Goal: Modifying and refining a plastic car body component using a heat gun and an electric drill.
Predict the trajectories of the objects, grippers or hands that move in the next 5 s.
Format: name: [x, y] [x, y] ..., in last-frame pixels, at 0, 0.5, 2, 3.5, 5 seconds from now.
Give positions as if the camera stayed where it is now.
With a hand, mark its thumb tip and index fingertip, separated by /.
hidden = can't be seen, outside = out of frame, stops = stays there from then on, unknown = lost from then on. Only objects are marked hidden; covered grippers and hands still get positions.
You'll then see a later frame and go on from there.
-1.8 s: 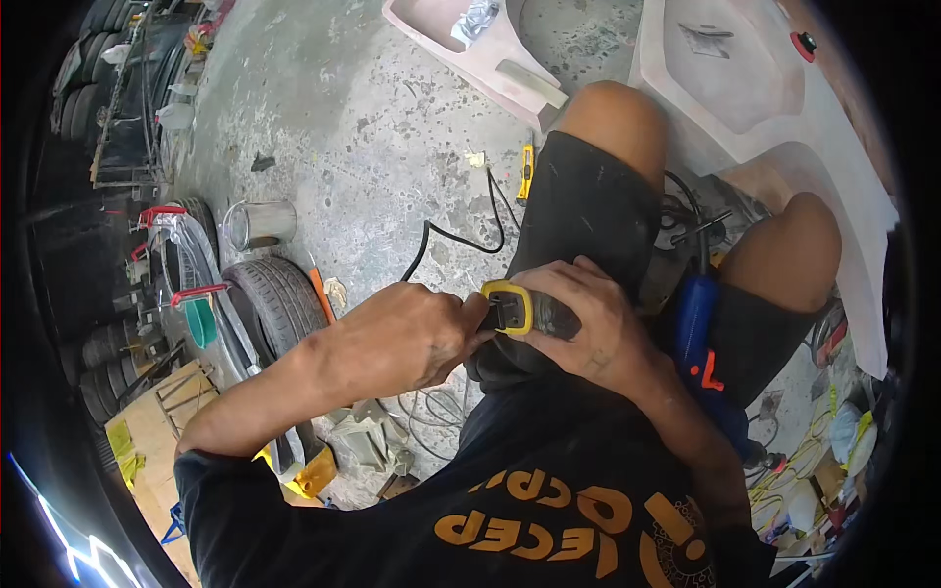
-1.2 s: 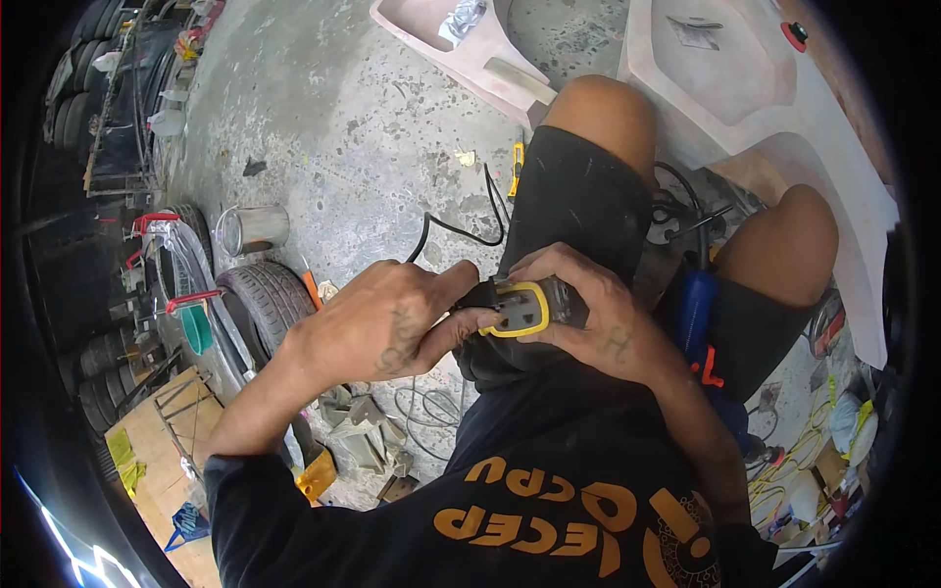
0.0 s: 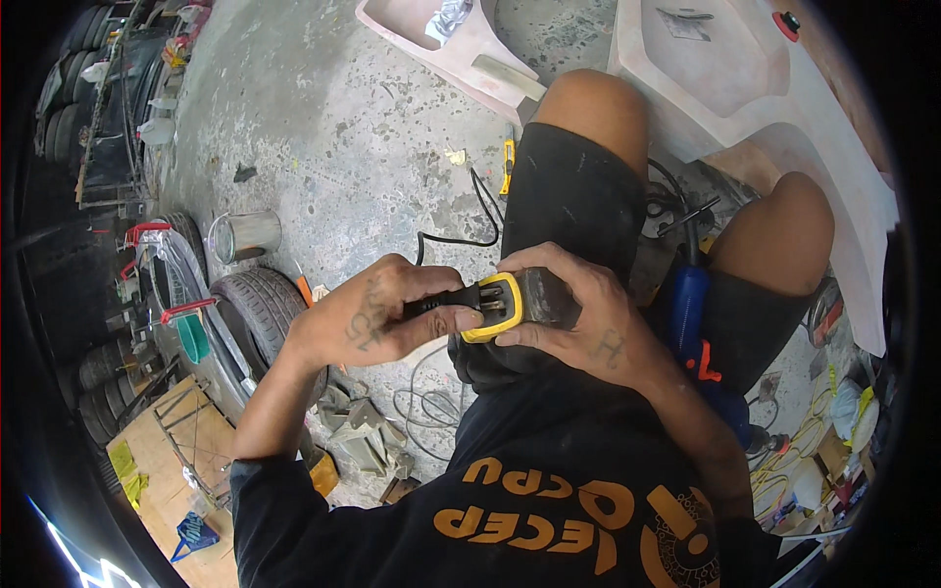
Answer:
yellow and black extension socket block: [522, 301] [520, 302] [522, 308] [473, 292] [321, 146]
black power plug with cord: [459, 298] [459, 292] [478, 305] [445, 281] hidden
left hand: [472, 323]/[450, 314] [474, 313]/[454, 316] [469, 321]/[452, 311] [444, 296]/[444, 293] [243, 212]/[251, 206]
right hand: [502, 340]/[511, 272] [501, 339]/[509, 269] [509, 335]/[516, 288] [461, 311]/[470, 259] [394, 239]/[407, 194]

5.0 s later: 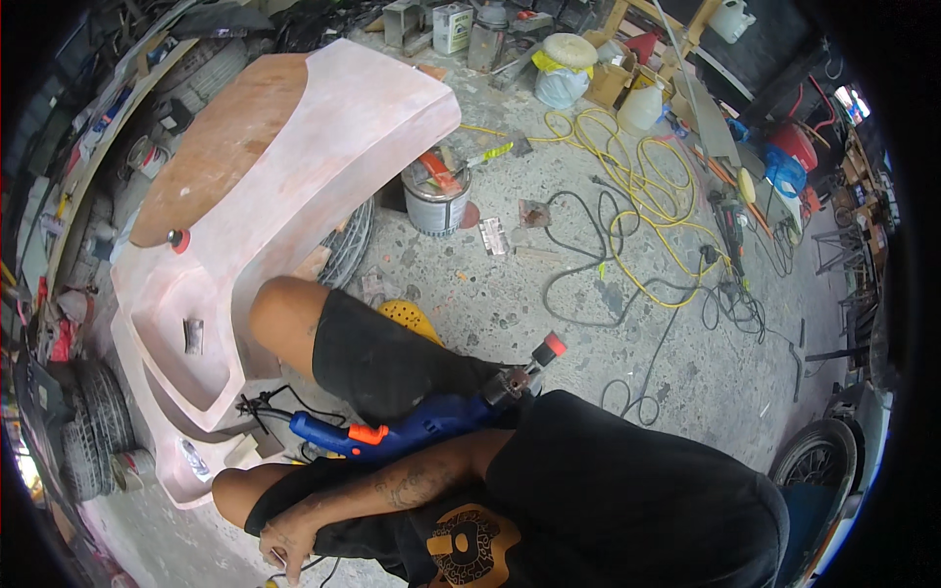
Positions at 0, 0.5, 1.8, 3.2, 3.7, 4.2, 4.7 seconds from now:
yellow and black extension socket block: [273, 581] [352, 535] [280, 484] [279, 498] stops
black power plug with cord: hidden hidden [297, 545] [312, 528] [306, 531] [305, 533] [310, 545]
left hand: outside [340, 541]/[350, 539] [299, 544]/[298, 542] [325, 528]/[327, 534] [311, 530]/[325, 539] [308, 530]/[320, 538] [308, 551]/[332, 545]
right hand: [300, 584]/[286, 563] [293, 526]/[299, 522] [266, 450]/[263, 488] [244, 469]/[259, 487] [245, 473]/[258, 479] [246, 470]/[260, 481] [241, 470]/[265, 494]

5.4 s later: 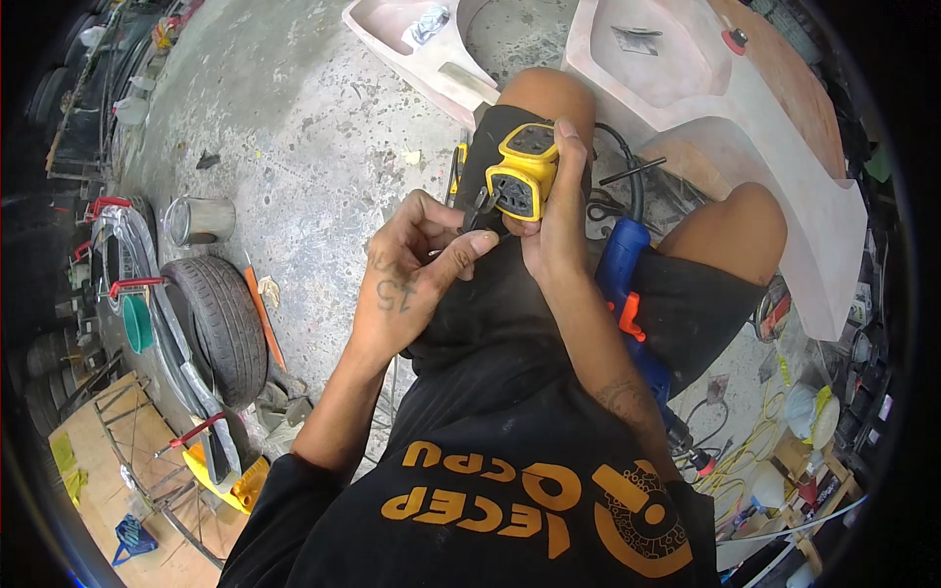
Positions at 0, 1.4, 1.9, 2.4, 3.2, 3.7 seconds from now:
yellow and black extension socket block: [523, 171] [513, 173] [518, 175] [519, 174] [512, 163] [343, 179]
black power plug with cord: [476, 220] [487, 231] [485, 229] [477, 219] [382, 212] [315, 206]
left hand: [488, 236]/[469, 230] [493, 257]/[467, 235] [489, 249]/[474, 261] [480, 240]/[464, 243] [427, 214]/[414, 215] [348, 191]/[347, 197]
right hand: [570, 121]/[525, 148] [548, 129]/[510, 155] [558, 128]/[522, 148] [554, 129]/[520, 156] [556, 138]/[508, 147] [468, 239]/[468, 206]

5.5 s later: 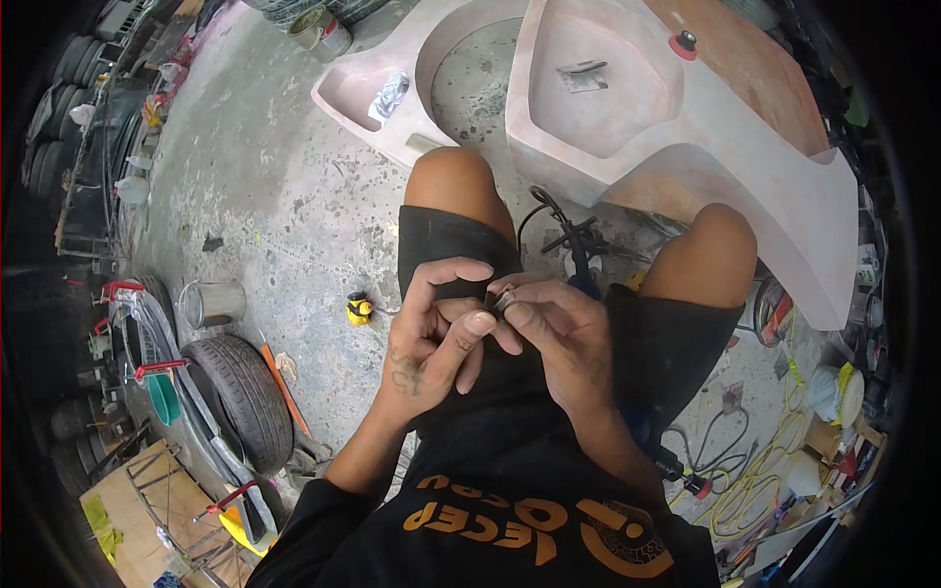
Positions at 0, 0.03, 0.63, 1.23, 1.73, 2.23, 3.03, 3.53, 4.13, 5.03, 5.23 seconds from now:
black power plug with cord: [497, 303] [496, 303] [486, 321] [480, 301] [477, 309] [536, 291] [488, 269] [466, 298] [573, 359] [688, 427] [695, 421]
blue electric drill: [635, 426] [635, 426] [635, 426] [635, 426] [635, 426] [635, 426] [671, 421] [638, 404] [677, 469] [425, 202] [491, 223]
left hand: [484, 312]/[475, 266] [482, 311]/[475, 265] [471, 302]/[489, 251] [492, 314]/[471, 248] [482, 322]/[456, 257] [500, 328]/[473, 270] [646, 460]/[666, 430] [641, 467]/[653, 445] [683, 448]/[691, 428] [304, 149]/[331, 140] [398, 166]/[424, 171]
right hand: [514, 312]/[508, 295] [513, 313]/[507, 295] [508, 309]/[499, 290] [512, 293]/[497, 280] [503, 301]/[489, 297] [568, 271]/[547, 264] [494, 263]/[480, 253] [464, 293]/[453, 285] [454, 353]/[451, 346] [713, 410]/[704, 393] [707, 406]/[699, 393]

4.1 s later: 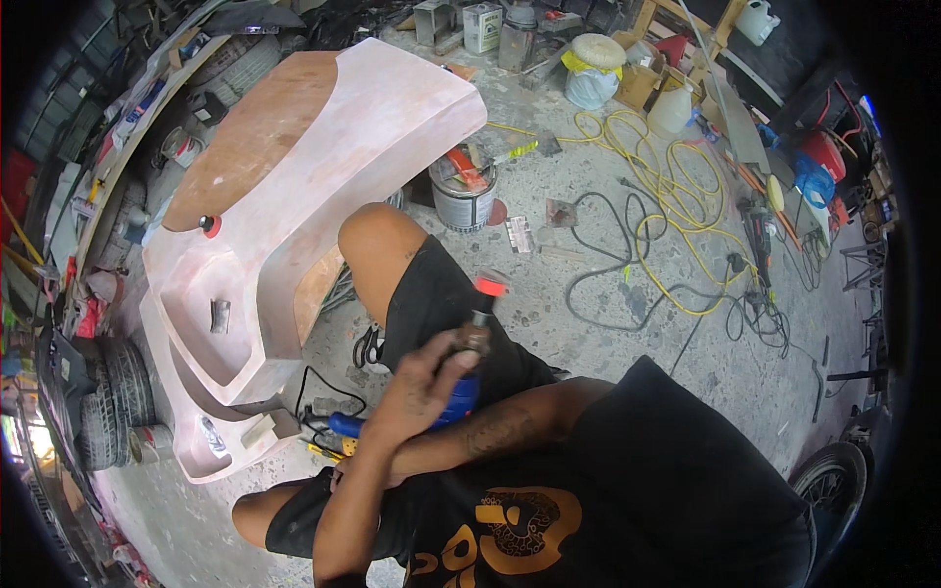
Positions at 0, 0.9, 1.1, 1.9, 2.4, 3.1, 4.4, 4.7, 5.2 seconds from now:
black power plug with cord: [377, 435] [489, 329] [486, 320] [543, 299] [479, 305] [396, 312] [403, 319] [413, 309] [377, 352]
blue electric drill: [445, 400] [260, 475] [303, 432] [358, 371] [347, 377] stops
white rectangular sanding block: [257, 431] [257, 431] [257, 431] hidden hidden [374, 358] [386, 293] [319, 393] [300, 419]
worn grey sandpaper sheet: [519, 235] hidden hidden hidden hidden hidden [423, 299] [390, 353] [392, 388]
left hand: [475, 360]/[473, 338] [212, 519]/[213, 501] [255, 467]/[268, 451] [308, 368]/[313, 371] [305, 393]/[300, 398] [386, 377]/[371, 359] [390, 303]/[385, 294] [335, 370]/[331, 374] [316, 428]/[293, 404]
right hand: [352, 511]/[358, 507] [473, 301]/[464, 304] [469, 307]/[465, 308] [527, 293]/[527, 298] [516, 334]/[514, 330] [401, 323]/[381, 333] [394, 335]/[387, 342] [393, 333]/[398, 325] [364, 372]/[368, 364]

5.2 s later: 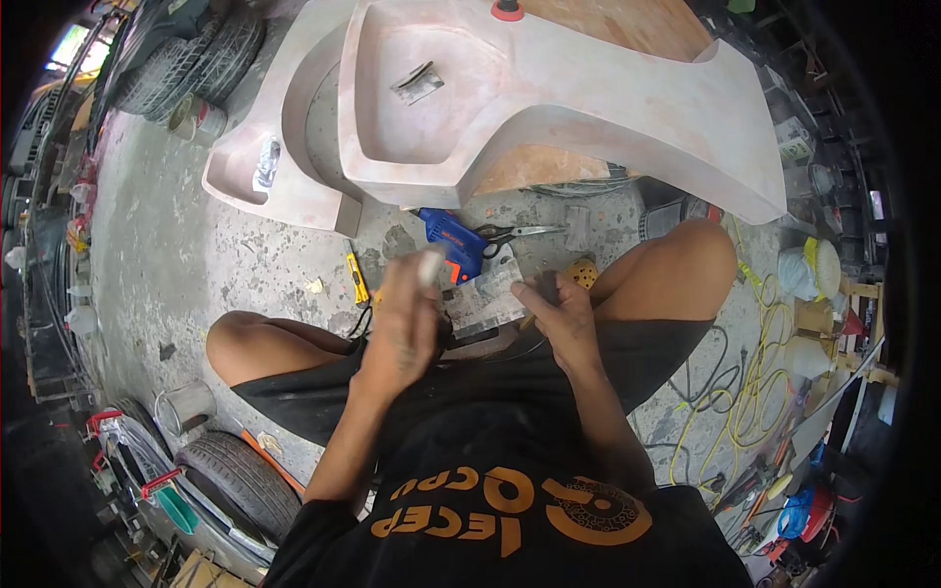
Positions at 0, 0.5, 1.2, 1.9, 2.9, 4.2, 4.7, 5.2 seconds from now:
black power plug with cord: [545, 287] [540, 286] [548, 282] [465, 236] [431, 218] stops
white rectangular sanding block: [429, 273] [496, 298] [500, 289] [349, 215] [392, 208] [395, 202] [404, 198] [412, 201]
worn grey sandpaper sheet: [485, 298] [507, 308] [507, 292] [355, 220] [394, 210] [397, 204] [408, 198] [415, 200]
left hand: [429, 294]/[437, 253] [485, 321]/[500, 275] [500, 319]/[517, 264] [325, 194]/[341, 183] [401, 216]/[386, 190] [404, 213]/[392, 189] [408, 213]/[401, 189] [413, 215]/[412, 192]
right hand: [516, 288]/[523, 283] [523, 283]/[516, 287] [523, 279]/[527, 280] [449, 227]/[448, 236] [428, 215]/[423, 227] [432, 222]/[438, 210] stops

